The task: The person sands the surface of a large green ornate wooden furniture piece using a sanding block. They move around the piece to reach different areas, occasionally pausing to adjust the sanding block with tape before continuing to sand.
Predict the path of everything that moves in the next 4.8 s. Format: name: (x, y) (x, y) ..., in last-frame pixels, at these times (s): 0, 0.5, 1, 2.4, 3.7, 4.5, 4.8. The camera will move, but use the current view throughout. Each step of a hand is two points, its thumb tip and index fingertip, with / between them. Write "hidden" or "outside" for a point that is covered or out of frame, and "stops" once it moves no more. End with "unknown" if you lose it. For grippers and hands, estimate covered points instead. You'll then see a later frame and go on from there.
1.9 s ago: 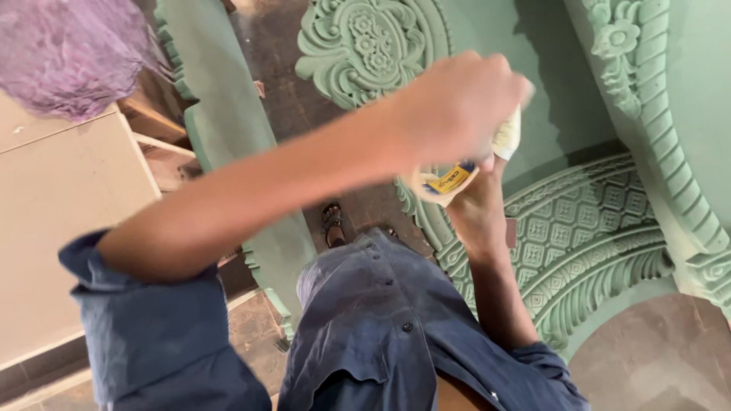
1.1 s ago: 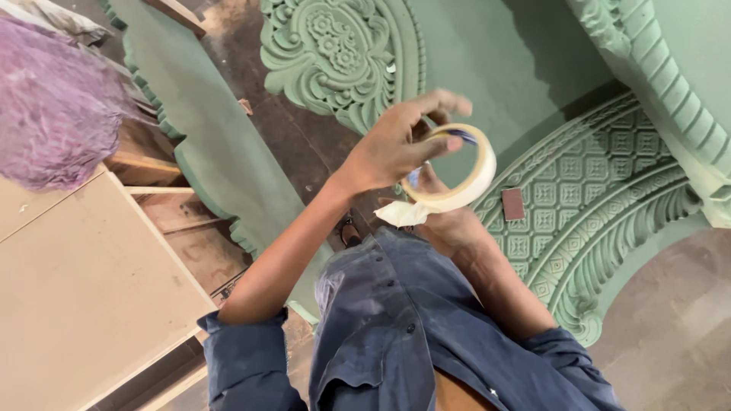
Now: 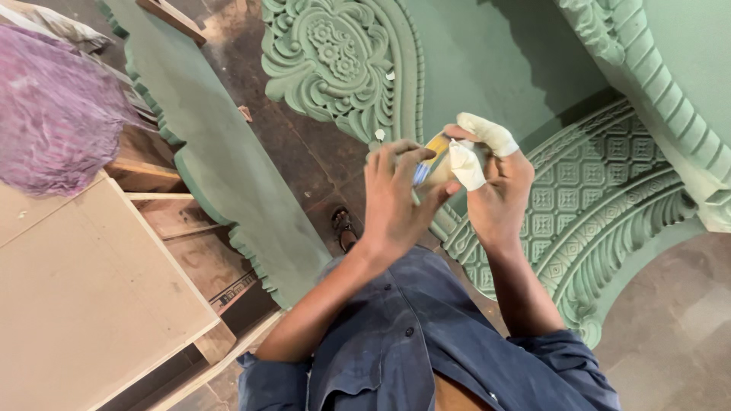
roll of cream masking tape: (434, 160) (382, 184) (355, 203) (391, 189) (393, 182) (411, 183) (416, 186)
left hand: (454, 185)/(430, 153) (390, 184)/(377, 190) (360, 207)/(354, 202) (392, 235)/(383, 221) (407, 186)/(411, 188) (415, 193)/(418, 192) (410, 189)/(419, 190)
right hand: (454, 151)/(465, 117) (474, 144)/(480, 155) (429, 153)/(426, 152) (473, 262)/(483, 216) (536, 322)/(507, 328) (536, 325)/(530, 324) (548, 333)/(549, 327)

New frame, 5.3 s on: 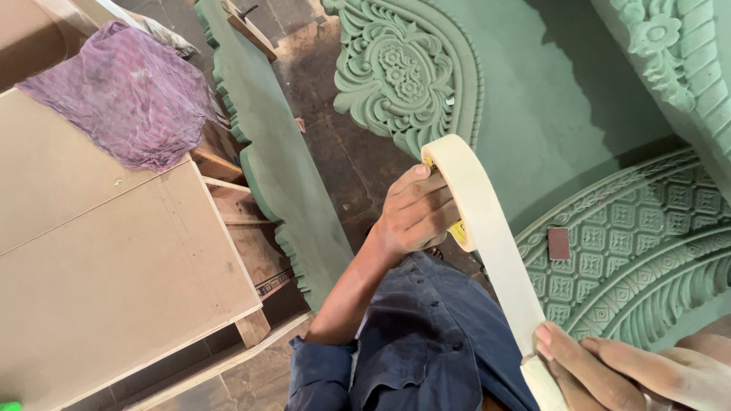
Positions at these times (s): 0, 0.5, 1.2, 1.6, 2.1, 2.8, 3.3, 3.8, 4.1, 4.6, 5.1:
roll of cream masking tape: (459, 192) (466, 194) (482, 199) (476, 214) (458, 206) (316, 160) (369, 147) (378, 146) (361, 140) (364, 136) (384, 153)
left hand: (461, 200)/(461, 204) (457, 214)/(469, 207) (471, 231)/(489, 229) (486, 257)/(482, 245) (474, 270)/(498, 230) (408, 143)/(434, 137) (435, 121)/(462, 128) (436, 123)/(464, 129) (435, 121)/(464, 123) (426, 117)/(464, 121) (413, 141)/(450, 143)
right hand: (572, 355)/(559, 352) (552, 349)/(542, 349) (509, 313)/(513, 299) (509, 335)/(510, 300) (494, 302)/(499, 279) (458, 237)/(453, 225) (457, 260)/(464, 235) (451, 257)/(450, 225) (456, 253)/(455, 226) (450, 222)/(452, 210) (458, 221)/(453, 212)

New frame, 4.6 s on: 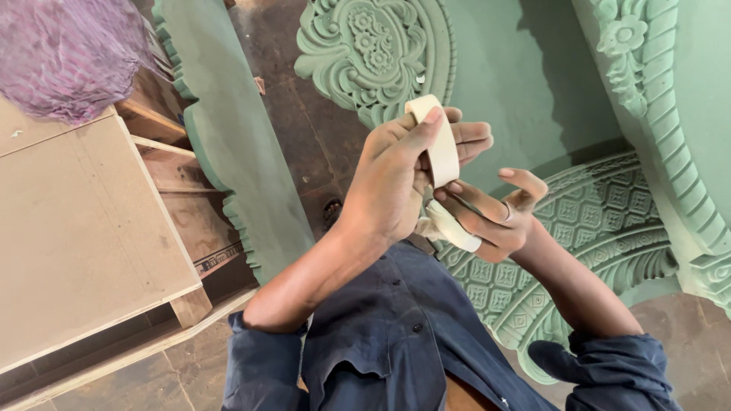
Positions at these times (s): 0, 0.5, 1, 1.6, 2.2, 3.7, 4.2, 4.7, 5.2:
roll of cream masking tape: (433, 142) (437, 160) (432, 243) (433, 262) (261, 130) outside outside outside hidden
left hand: (425, 109)/(460, 116) (405, 133)/(441, 138) (424, 239)/(419, 238) (432, 250)/(415, 262) (238, 121)/(237, 150) (477, 188)/(466, 197) (523, 298)/(547, 251) (496, 290)/(504, 290) (512, 371)/(525, 351)
right hand: (436, 220)/(438, 208) (441, 219)/(439, 210) (452, 274)/(446, 248) (456, 298)/(452, 255) (556, 230)/(547, 213) (530, 182)/(616, 142) (509, 203)/(537, 156) (485, 275)/(545, 218) (498, 337)/(556, 274)

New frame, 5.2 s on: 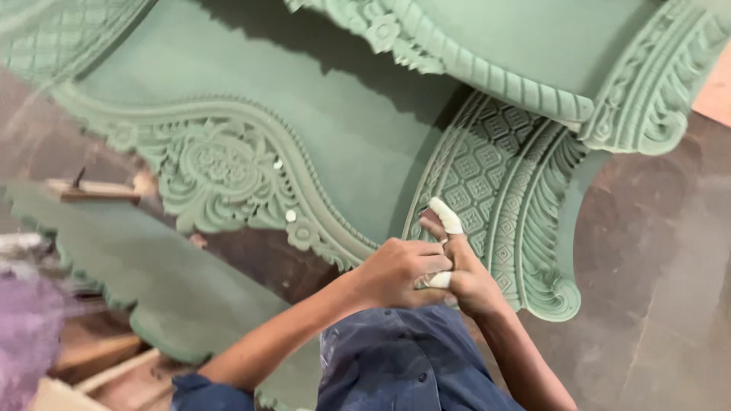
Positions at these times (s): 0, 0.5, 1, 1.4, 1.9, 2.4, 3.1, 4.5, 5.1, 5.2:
small reddish-brown sandpaper piece: (446, 215) (446, 215) (446, 215) (475, 238) (527, 285) (557, 291) (572, 289) (586, 275) (589, 289) (592, 279)
left hand: (442, 293)/(441, 272) (465, 252)/(458, 282) (501, 259)/(486, 263) (487, 281)/(475, 285) (535, 297)/(522, 298) (555, 296)/(547, 300) (573, 279)/(562, 281) (567, 256)/(558, 242) (583, 277)/(580, 278) (579, 266)/(578, 270)
right hand: (424, 278)/(435, 204) (466, 262)/(442, 233) (448, 284)/(443, 269) (471, 250)/(487, 239) (536, 289)/(540, 279) (575, 294)/(574, 283) (579, 298)/(587, 278) (570, 286)/(576, 274) (582, 290)/(579, 288) (582, 278)/(582, 277)

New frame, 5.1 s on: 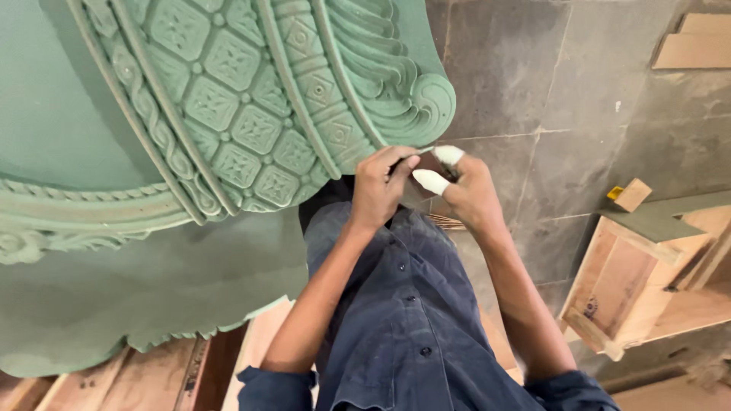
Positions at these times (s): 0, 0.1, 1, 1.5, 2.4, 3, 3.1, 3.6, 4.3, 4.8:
small reddish-brown sandpaper piece: (428, 167) (429, 148) (373, 56) (384, 74) (364, 68) (361, 64) (380, 80) (370, 93) (389, 98) (408, 38)
left hand: (412, 152)/(413, 148) (398, 141)/(407, 135) (348, 95)/(324, 76) (342, 97)/(316, 79) stops
right hand: (418, 173)/(419, 161) (414, 152)/(416, 143) (378, 65)/(375, 51) (362, 69)/(367, 65) (376, 82)/(379, 77) (382, 81)/(383, 77) (383, 85)/(384, 80) (371, 101)/(377, 98) (370, 95)/(378, 92) (404, 56)/(418, 51)

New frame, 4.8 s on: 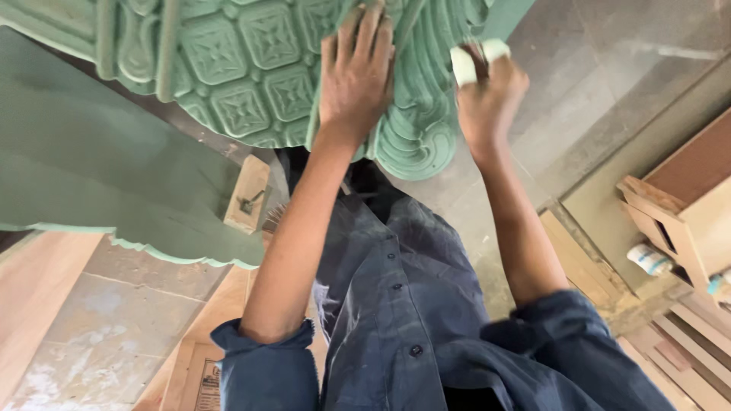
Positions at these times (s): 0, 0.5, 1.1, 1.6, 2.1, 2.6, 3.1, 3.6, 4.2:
small reddish-brown sandpaper piece: (477, 60) (477, 39) (484, 32) (478, 44) (472, 55) (466, 65) (447, 22) (473, 19) (508, 16)
left hand: (388, 54)/(384, 22) (382, 53)/(388, 8) (386, 55)/(390, 17) (385, 59)/(391, 21) (385, 57)/(394, 23) (385, 52)/(390, 16) (398, 54)/(398, 24) (402, 55)/(404, 22) (424, 58)/(438, 2)
right hand: (462, 71)/(475, 77) (476, 22)/(478, 11) (465, 6)/(478, 12) (494, 16)/(496, 6) (501, 34)/(488, 23) (467, 71)/(460, 51) (470, 59)/(459, 52) (492, 43)/(487, 20) (519, 34)/(509, 11)

